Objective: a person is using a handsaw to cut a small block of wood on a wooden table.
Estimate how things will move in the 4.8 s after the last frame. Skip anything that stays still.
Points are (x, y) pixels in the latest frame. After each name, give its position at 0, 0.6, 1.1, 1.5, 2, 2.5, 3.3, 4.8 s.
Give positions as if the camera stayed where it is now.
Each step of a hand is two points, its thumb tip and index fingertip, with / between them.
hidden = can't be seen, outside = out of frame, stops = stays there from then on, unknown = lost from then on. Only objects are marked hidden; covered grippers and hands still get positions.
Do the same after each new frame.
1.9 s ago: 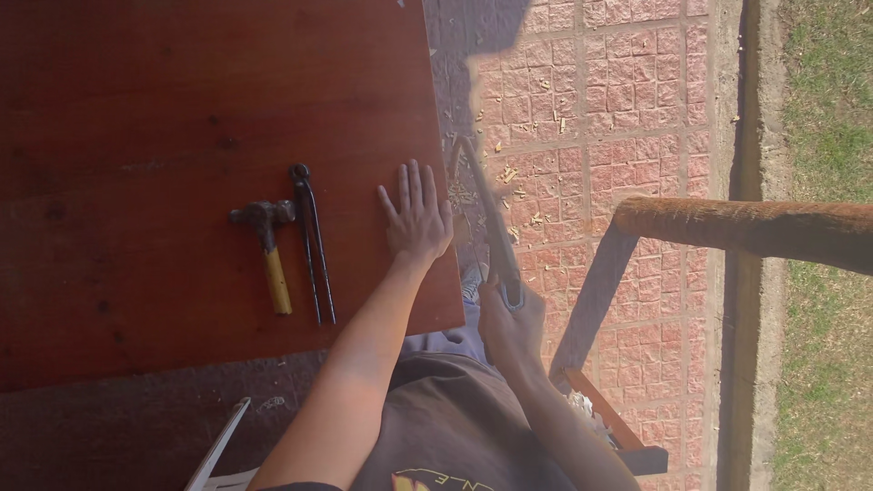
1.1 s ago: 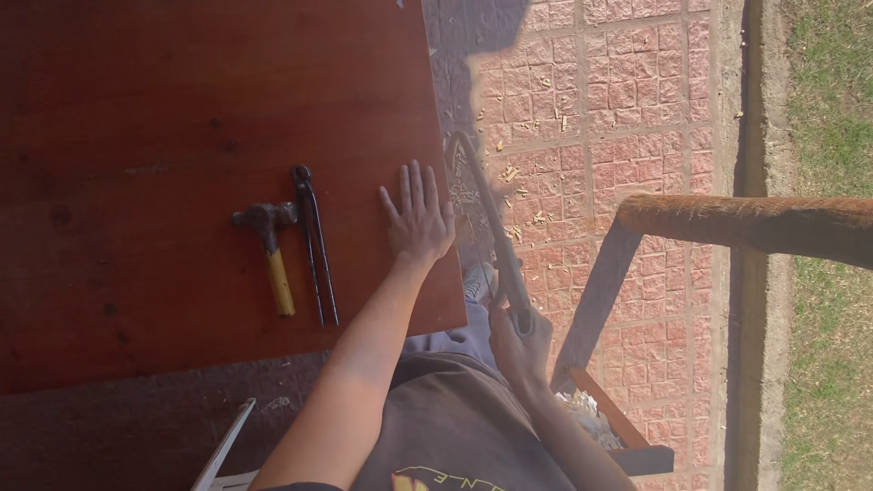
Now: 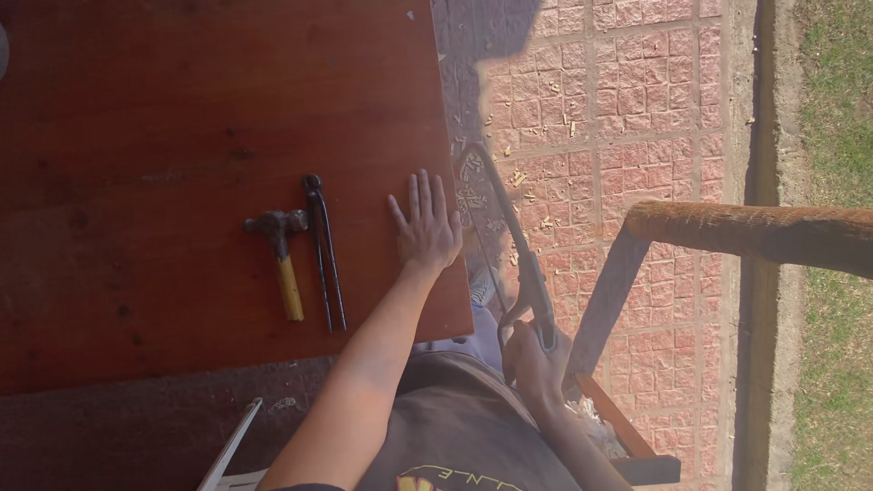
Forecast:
gray hacksaw: (520, 250) (500, 228) (499, 210) (507, 231) (516, 246) (520, 250) (497, 206) (499, 213)
right hand: (513, 327)/(509, 354) (491, 298)/(489, 319) (489, 275)/(487, 291) (498, 299)/(491, 323) (507, 319)/(500, 345) (510, 329)/(516, 353) (488, 260)/(485, 274) (491, 273)/(489, 292)

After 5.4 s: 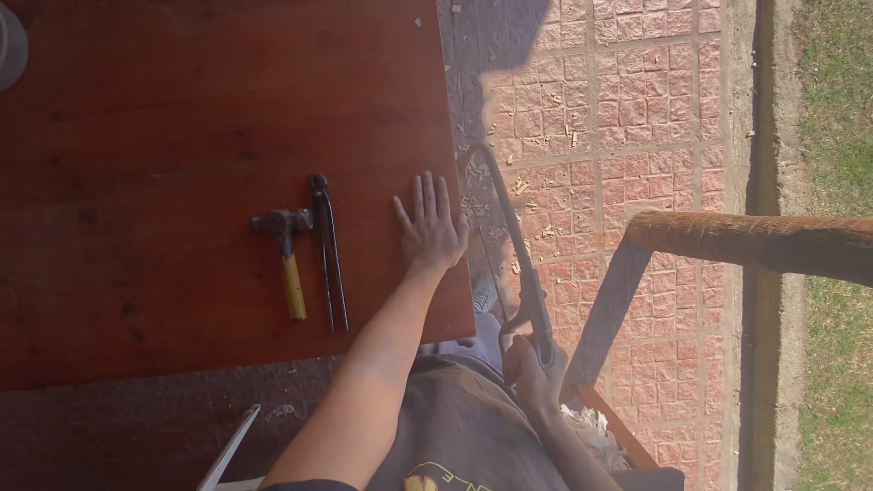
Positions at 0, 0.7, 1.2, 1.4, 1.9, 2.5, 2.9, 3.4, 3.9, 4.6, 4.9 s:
gray hacksaw: (522, 259) (496, 247) (499, 252) (502, 258) (508, 248) (507, 234) (508, 243) (512, 246) (501, 229) (510, 246) (509, 230)
right hand: (514, 344)/(519, 371) (491, 326)/(491, 347) (498, 342)/(499, 362) (499, 348)/(496, 366) (496, 330)/(491, 352) (494, 314)/(492, 333) (498, 324)/(495, 346) (504, 331)/(502, 351) (495, 311)/(494, 328) (502, 323)/(499, 340) (502, 313)/(501, 329)

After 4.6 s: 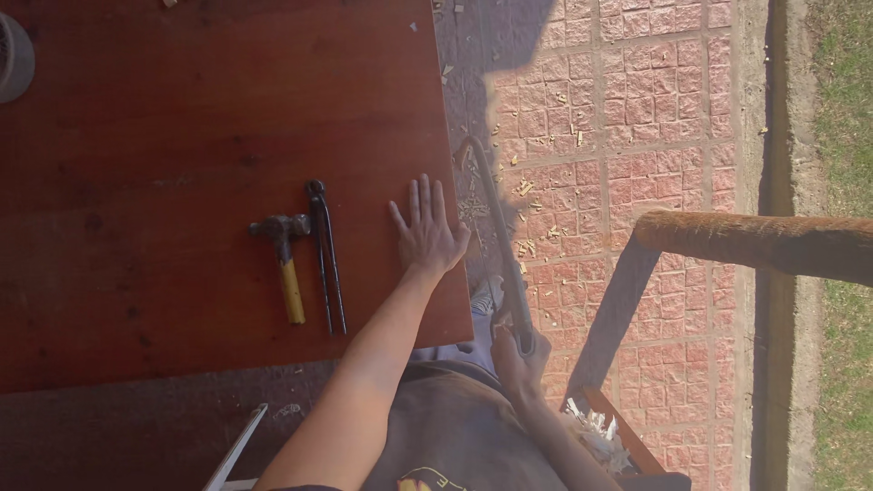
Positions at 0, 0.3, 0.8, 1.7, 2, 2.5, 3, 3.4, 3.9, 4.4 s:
gray hacksaw: (506, 251) (504, 234) (498, 231) (497, 223) (509, 255) (510, 257) (503, 260) (507, 258) (504, 249) (508, 238)
right hand: (498, 328)/(494, 346) (498, 318)/(497, 334) (493, 308)/(491, 325) (492, 297)/(492, 314) (502, 335)/(500, 351) (507, 338)/(506, 358) (498, 341)/(496, 362) (503, 340)/(513, 360) (500, 329)/(506, 354) (504, 314)/(516, 333)

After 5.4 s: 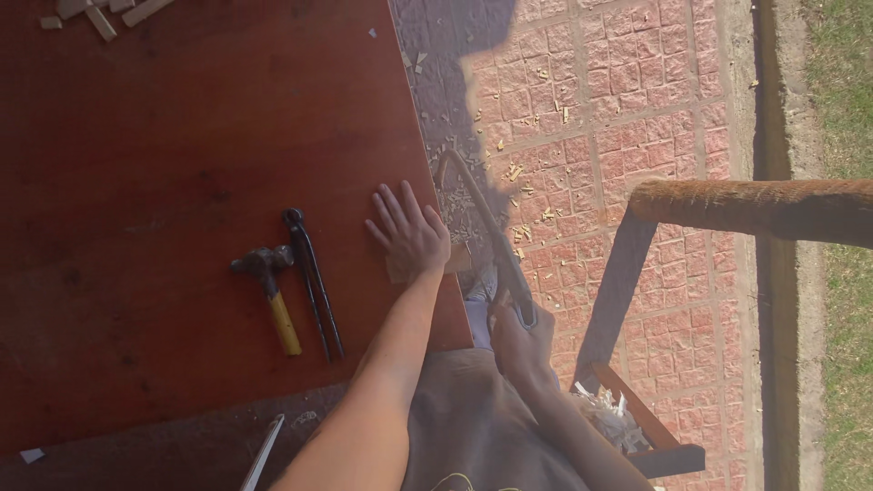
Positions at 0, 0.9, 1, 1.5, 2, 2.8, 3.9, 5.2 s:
gray hacksaw: (499, 245) (510, 245) (511, 252) (512, 258) (508, 257) (519, 251) (516, 262) (520, 250)
right hand: (493, 306)/(490, 328) (502, 308)/(498, 325) (502, 324)/(497, 346) (501, 318)/(493, 346) (494, 326)/(486, 350) (514, 320)/(516, 347) (499, 322)/(490, 350) (510, 317)/(508, 344)

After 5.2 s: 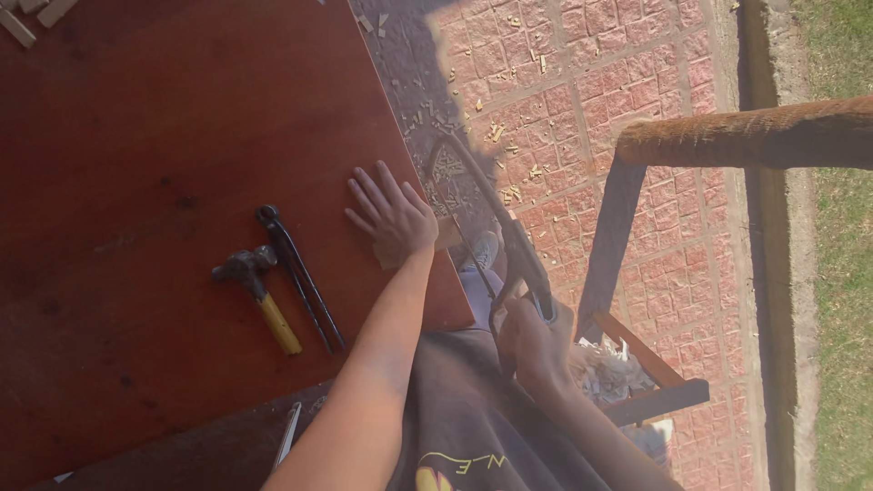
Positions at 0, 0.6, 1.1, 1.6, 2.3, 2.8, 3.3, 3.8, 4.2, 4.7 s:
gray hacksaw: (509, 232) (479, 206) (471, 214) (478, 209) (473, 211) (475, 212) (475, 218) (476, 214) (468, 199) (493, 208)
right hand: (506, 302)/(507, 330) (480, 277)/(479, 293) (479, 266)/(480, 282) (471, 275)/(465, 293) (478, 278)/(479, 295) (479, 283)/(481, 302) (478, 296)/(479, 316) (481, 282)/(486, 303) (469, 257)/(469, 270) (506, 249)/(511, 273)

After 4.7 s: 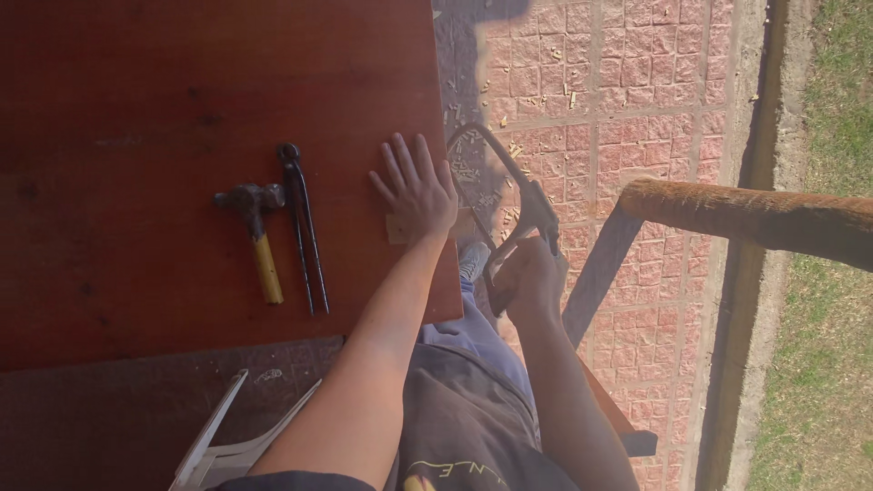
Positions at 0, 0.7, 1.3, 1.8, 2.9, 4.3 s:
gray hacksaw: (520, 198) (531, 184) (510, 228) (511, 232) (498, 218) (494, 168)
right hand: (521, 242)/(522, 265) (532, 234)/(539, 264) (497, 306)/(494, 331) (499, 322)/(496, 349) (485, 292)/(481, 316) (484, 211)/(481, 223)

